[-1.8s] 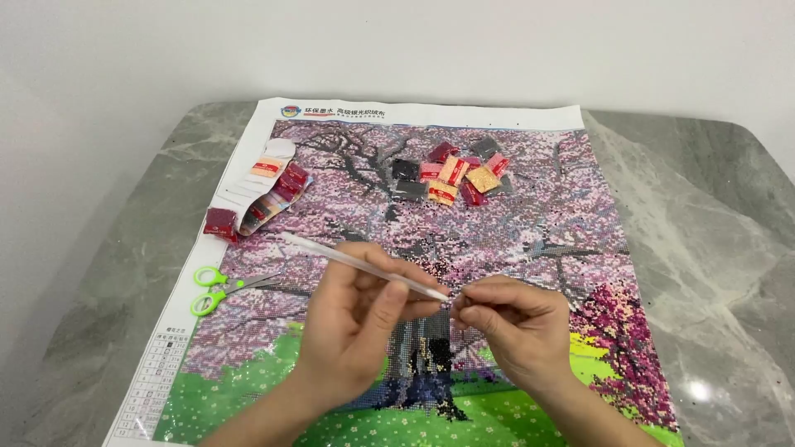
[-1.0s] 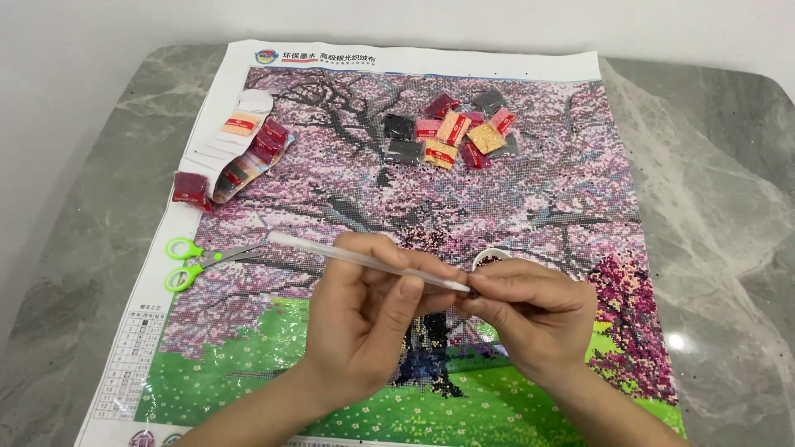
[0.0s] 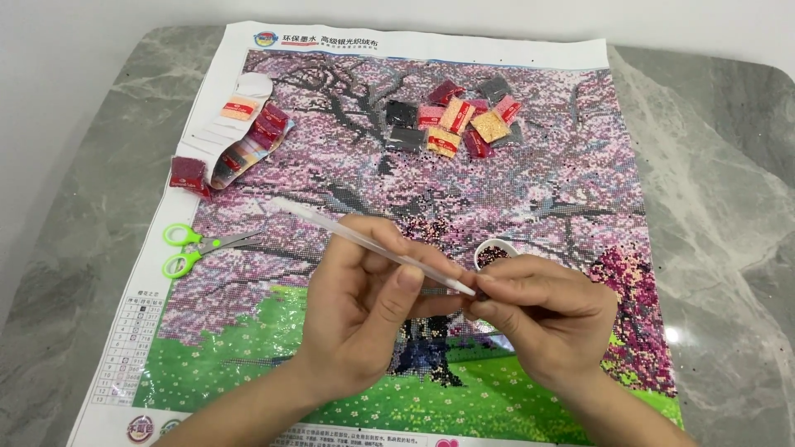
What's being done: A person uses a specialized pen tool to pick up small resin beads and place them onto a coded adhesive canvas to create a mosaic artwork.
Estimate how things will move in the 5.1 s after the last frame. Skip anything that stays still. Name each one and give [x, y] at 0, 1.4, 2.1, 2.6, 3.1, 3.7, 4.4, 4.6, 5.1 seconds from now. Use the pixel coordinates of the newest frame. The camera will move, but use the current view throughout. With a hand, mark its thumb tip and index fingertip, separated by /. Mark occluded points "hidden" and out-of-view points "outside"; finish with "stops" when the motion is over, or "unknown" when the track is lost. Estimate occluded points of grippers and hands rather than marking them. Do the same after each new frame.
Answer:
translucent white applicator pen: [375, 247] [378, 266] [384, 268] [394, 272] [403, 277] [414, 306] [410, 306] [408, 304] [404, 302]
left hand: [413, 274]/[407, 253] [429, 303]/[432, 278] [429, 315]/[428, 289] [438, 320]/[435, 295] [446, 336]/[440, 305] [449, 354]/[437, 323] [446, 357]/[435, 325] [447, 358]/[435, 325] [440, 352]/[432, 319]
right hand: [475, 307]/[484, 285] [462, 335]/[469, 312] [473, 372]/[480, 339] [474, 372]/[481, 348] [469, 390]/[482, 360] [483, 425]/[501, 388] [479, 429]/[494, 392] [477, 429]/[495, 391] [477, 425]/[492, 386]

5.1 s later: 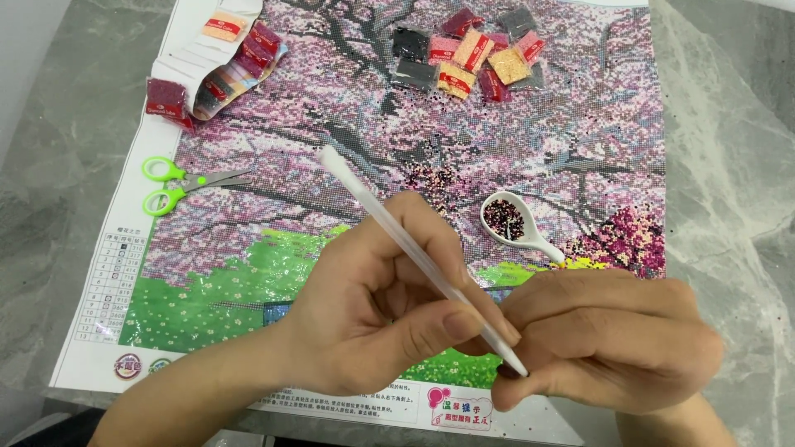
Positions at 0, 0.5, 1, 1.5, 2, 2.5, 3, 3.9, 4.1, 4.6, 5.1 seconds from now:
translucent white applicator pen: [424, 262] [392, 253] [387, 258] [381, 261] [402, 262] [365, 237] [396, 228] [418, 241] [409, 234] [398, 226] [399, 228]
left hand: [466, 321]/[455, 283] [457, 303]/[435, 266] [456, 305]/[428, 268] [460, 319]/[438, 274] [465, 318]/[443, 284] [430, 275]/[410, 253] [422, 242]/[419, 236] [432, 253]/[429, 242] [430, 248]/[424, 238] [424, 241]/[416, 231] [424, 244]/[416, 237]
right hand: [498, 400]/[516, 358] [511, 350]/[568, 335] [518, 328]/[540, 310] [524, 338]/[532, 315] [525, 344]/[524, 316] [518, 255]/[543, 247] [506, 266]/[528, 258] [478, 281]/[469, 270] [494, 275]/[463, 264] [479, 282]/[438, 256] [482, 284]/[439, 255]

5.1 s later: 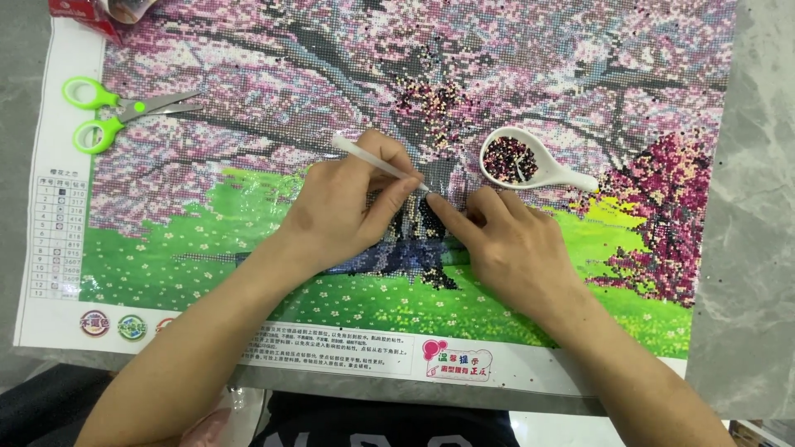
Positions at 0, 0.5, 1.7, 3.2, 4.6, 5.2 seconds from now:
translucent white applicator pen: [381, 165] [388, 195] [352, 182] [375, 194] [371, 131] [353, 140]
left hand: [414, 184]/[403, 176] [436, 223]/[424, 209] [404, 202]/[395, 191] [408, 224]/[400, 209] [410, 150]/[402, 140] [400, 161]/[393, 147]
right hand: [485, 229]/[434, 195] [452, 263]/[472, 224] [489, 216]/[491, 204] [604, 200]/[596, 196] [484, 199]/[454, 158] [469, 211]/[466, 180]

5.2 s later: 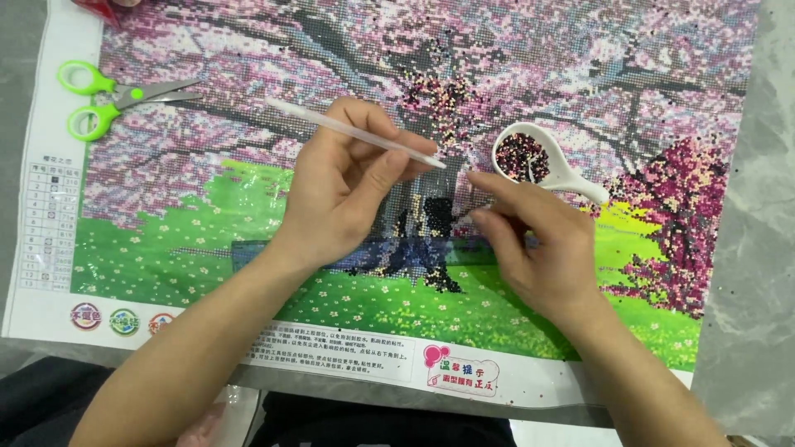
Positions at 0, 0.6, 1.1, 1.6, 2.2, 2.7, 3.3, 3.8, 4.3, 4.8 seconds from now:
translucent white applicator pen: [356, 133] [381, 220] [377, 197] [354, 188] [364, 204] [368, 200] [384, 190] [390, 197] [367, 186] [331, 253]
transparent blue ruler: [390, 253] [390, 253] [390, 253] [397, 243] [399, 258] [412, 319] stops
left hand: [405, 156]/[398, 141] [431, 254]/[429, 234] [416, 221]/[422, 206] [391, 209]/[394, 209] [393, 224]/[401, 223] [392, 224]/[397, 221] [400, 227]/[398, 220] [397, 235]/[389, 228] [396, 232]/[387, 223] [407, 280]/[424, 285]
right hand: [475, 211]/[473, 179] [506, 278]/[510, 262] [474, 263]/[476, 249] [481, 247]/[473, 239] [509, 279]/[477, 253] [498, 312]/[463, 297] [492, 311]/[433, 299] [381, 384]/[336, 381] [389, 378]/[357, 362] [491, 300]/[481, 276]

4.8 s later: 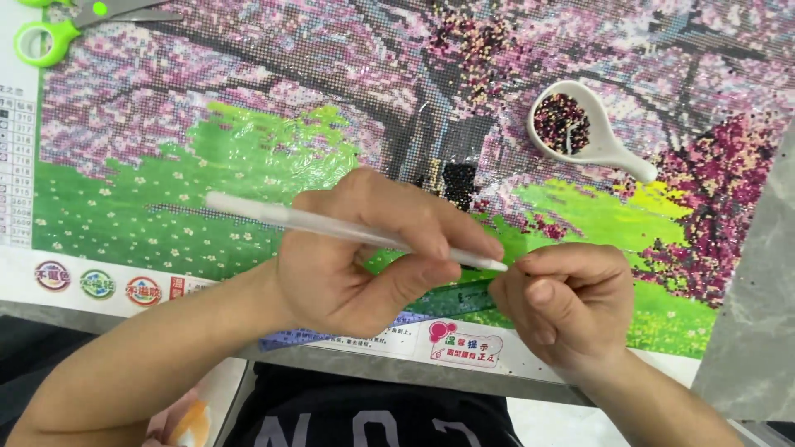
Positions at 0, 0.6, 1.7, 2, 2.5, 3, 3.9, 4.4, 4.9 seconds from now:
translucent white applicator pen: [356, 232] [358, 211] [352, 142] [354, 143] [360, 143] [361, 143] [367, 148] [370, 148] [373, 149]
left hand: [451, 271]/[466, 277] [444, 254]/[448, 254] [420, 178]/[408, 165] [424, 178]/[411, 165] [424, 180]/[415, 163] [426, 182]/[416, 165] [427, 187]/[427, 178] [430, 186]/[430, 178] [434, 191]/[430, 178]
right hand: [533, 293]/[525, 266] [589, 290]/[580, 277] [482, 270]/[434, 252] [492, 274]/[436, 257] [499, 267]/[440, 250] [477, 278]/[441, 274] [494, 263]/[440, 254] [493, 261]/[444, 256] [500, 262]/[442, 255]

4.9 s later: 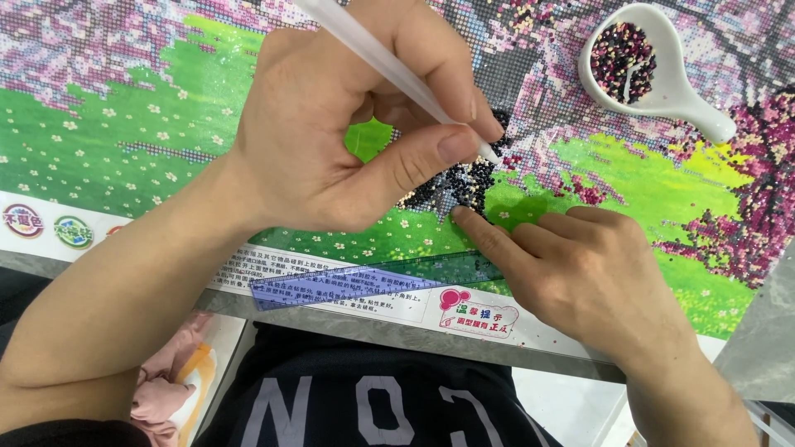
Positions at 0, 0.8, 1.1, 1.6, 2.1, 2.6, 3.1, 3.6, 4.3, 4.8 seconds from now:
translucent white applicator pen: [397, 72] [397, 77] [396, 75] [398, 77] [399, 76] [401, 80] [364, 208] [390, 233] [403, 247] [385, 182]
left hand: [478, 135]/[471, 118] [475, 135]/[475, 124] [477, 135]/[474, 118] [472, 135]/[474, 124] [476, 135]/[472, 124] [477, 138]/[474, 127] [415, 242]/[415, 232] [423, 243]/[424, 232] [434, 243]/[437, 242] [438, 232]/[439, 224]
right hand: [528, 229]/[463, 218] [521, 222]/[452, 205] [514, 232]/[456, 206] [502, 237]/[454, 204] [515, 244]/[454, 219] [498, 272]/[444, 239] [495, 277]/[437, 249] [498, 274]/[448, 248] [495, 277]/[449, 246] [529, 231]/[524, 226]

